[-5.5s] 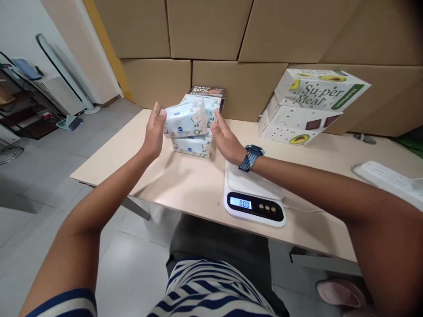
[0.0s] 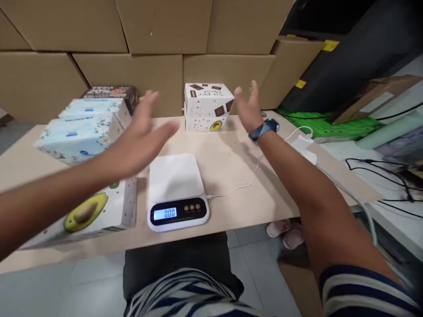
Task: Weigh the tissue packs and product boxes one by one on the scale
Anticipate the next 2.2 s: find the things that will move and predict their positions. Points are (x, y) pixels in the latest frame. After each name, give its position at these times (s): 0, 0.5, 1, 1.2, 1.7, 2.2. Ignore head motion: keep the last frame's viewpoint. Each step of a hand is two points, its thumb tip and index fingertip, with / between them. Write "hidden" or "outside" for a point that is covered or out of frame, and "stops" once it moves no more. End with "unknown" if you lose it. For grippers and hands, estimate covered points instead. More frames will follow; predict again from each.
chocolate Su-per Meal box: (208, 100) (209, 110) (186, 164) stops

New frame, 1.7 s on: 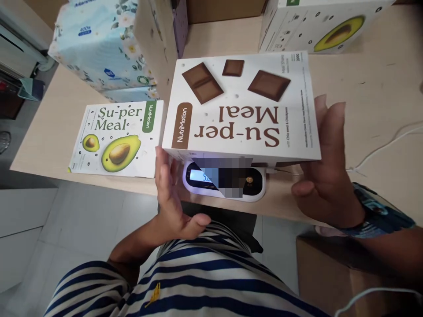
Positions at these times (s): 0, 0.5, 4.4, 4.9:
left hand: (206, 229)/(151, 166) (207, 194)/(167, 141) (157, 157)/(186, 120) (145, 158)/(192, 129)
right hand: (282, 197)/(338, 108) (287, 188)/(328, 102) (360, 117)/(304, 65) unknown

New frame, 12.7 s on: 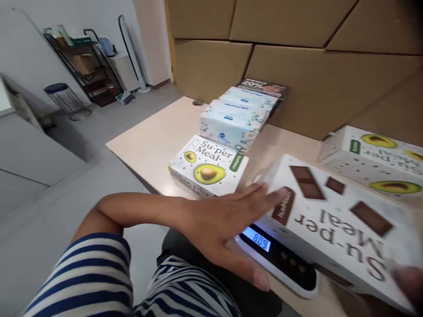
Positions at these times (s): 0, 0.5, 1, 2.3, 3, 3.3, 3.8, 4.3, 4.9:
chocolate Su-per Meal box: (337, 225) (222, 155) (208, 134) stops
avocado Su-per Meal box: (377, 161) (377, 161) (377, 161) outside (332, 197) (334, 194) (340, 190) (337, 194) (335, 196)
left hand: (251, 289)/(276, 179) (144, 193)/(169, 138) (190, 177)/(162, 129) outside/(392, 155) (257, 201)/(272, 183) (252, 199)/(271, 186) (263, 200)/(274, 185) (270, 217)/(273, 192) (272, 221)/(274, 190)

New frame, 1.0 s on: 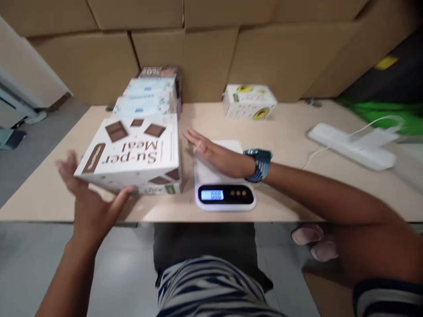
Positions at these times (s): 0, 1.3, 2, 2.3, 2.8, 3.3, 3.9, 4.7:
avocado Su-per Meal box: (249, 101) (270, 111) (237, 146) (236, 143) (236, 139) (237, 142) stops
left hand: (138, 194)/(63, 165) (245, 134)/(236, 107) (196, 178)/(203, 158) (193, 179)/(203, 160) (200, 175)/(204, 159) (213, 183)/(206, 164) (216, 186)/(206, 162) (220, 184)/(205, 162)
right hand: (199, 148)/(181, 133) (346, 131)/(302, 94) (259, 192)/(283, 146) (261, 195)/(281, 146) (274, 186)/(274, 148) (279, 199)/(274, 154) (279, 194)/(280, 147) (262, 198)/(282, 140)

